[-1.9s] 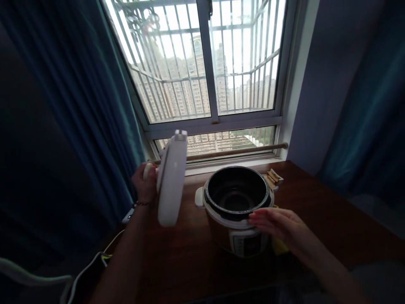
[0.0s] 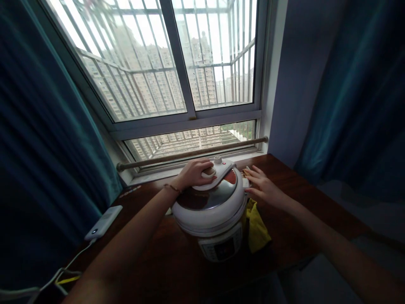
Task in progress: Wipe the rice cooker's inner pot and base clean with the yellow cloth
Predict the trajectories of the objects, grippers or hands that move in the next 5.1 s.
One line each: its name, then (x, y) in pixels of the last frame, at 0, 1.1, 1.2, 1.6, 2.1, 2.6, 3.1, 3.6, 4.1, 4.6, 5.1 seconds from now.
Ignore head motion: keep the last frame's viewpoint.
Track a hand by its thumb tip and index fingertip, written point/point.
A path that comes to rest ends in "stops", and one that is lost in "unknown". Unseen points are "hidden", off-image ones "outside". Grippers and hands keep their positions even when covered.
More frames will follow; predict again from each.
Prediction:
left hand: (215, 178)/(213, 171) (219, 172)/(212, 169) (219, 171)/(212, 169) (218, 173)/(211, 171) (218, 173)/(211, 170) (219, 173)/(211, 169) (217, 183)/(214, 166) (206, 180)/(204, 170) (191, 178)/(192, 166) (167, 196)/(174, 194) (166, 198)/(174, 196)

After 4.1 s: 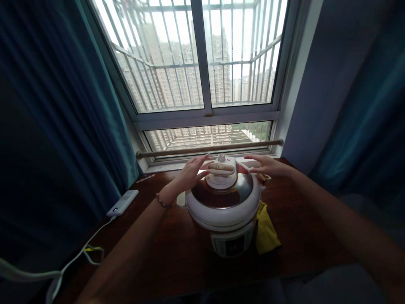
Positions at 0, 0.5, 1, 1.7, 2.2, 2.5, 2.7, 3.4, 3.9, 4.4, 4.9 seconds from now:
left hand: (208, 171)/(209, 160) (182, 186)/(188, 185) (182, 187)/(188, 187) (181, 188)/(188, 187) (178, 178)/(180, 172) (218, 162)/(219, 153) (234, 169)/(233, 164) (238, 168)/(228, 167) (227, 170)/(223, 167) (235, 170)/(226, 167) (232, 169)/(223, 165)
right hand: (246, 172)/(240, 161) (205, 174)/(213, 167) (209, 172)/(214, 168) (209, 170)/(214, 166) (213, 168)/(213, 157) (256, 166)/(249, 166) (262, 174)/(252, 170) (250, 160)/(246, 158) (250, 161)/(246, 160) (251, 162)/(247, 162) unknown

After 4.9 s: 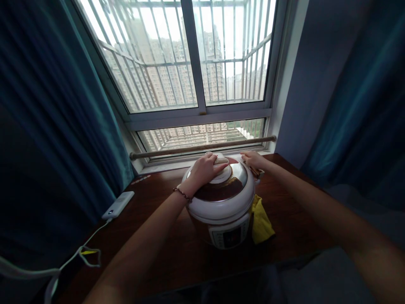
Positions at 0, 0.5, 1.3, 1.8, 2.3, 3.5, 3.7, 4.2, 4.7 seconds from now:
yellow cloth with dark edging: (261, 222) (261, 222) (261, 222) (261, 222) (261, 222) (261, 222) (261, 223) (294, 233) (295, 218)
left hand: (227, 165)/(219, 162) (226, 169)/(226, 162) (231, 167)/(223, 165) (234, 163)/(219, 162) (189, 168)/(189, 166) (181, 184)/(185, 183) (175, 191)/(175, 186) (280, 268)/(285, 253) (302, 258)/(290, 231)

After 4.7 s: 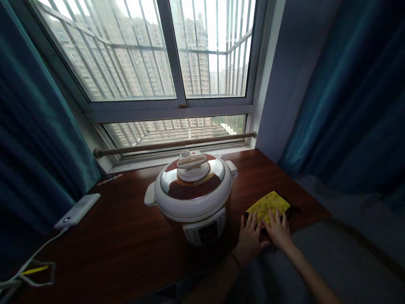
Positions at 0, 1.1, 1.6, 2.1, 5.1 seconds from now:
white and brown rice cooker lid: (193, 183) (200, 174) (208, 158) (213, 155) hidden
brown and white rice cooker body: (197, 225) (204, 212) (209, 189) (214, 183) hidden
yellow cloth with dark edging: (268, 209) (277, 212) stops
left hand: (273, 245)/(264, 221) (155, 181)/(162, 178) (172, 162)/(178, 160) (179, 158)/(183, 158) unknown
right hand: (265, 221)/(267, 212) (228, 155)/(226, 156) (232, 145)/(230, 146) (232, 141)/(233, 143) unknown

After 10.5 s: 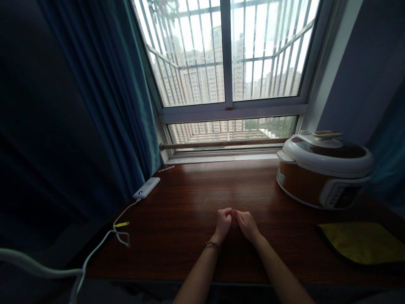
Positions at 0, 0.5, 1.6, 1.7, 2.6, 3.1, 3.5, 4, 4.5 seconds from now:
yellow cloth with dark edging: (364, 243) (364, 243) (364, 243) (364, 243) (364, 243) (350, 246) (284, 239) (272, 241) (216, 240)
right hand: (234, 211)/(234, 223) (234, 210)/(234, 223) (235, 211)/(235, 223) (235, 211)/(234, 223) (265, 213)/(264, 217) (320, 257)/(310, 246) (266, 251)/(258, 242) (294, 251)/(292, 239) (305, 260)/(304, 246)

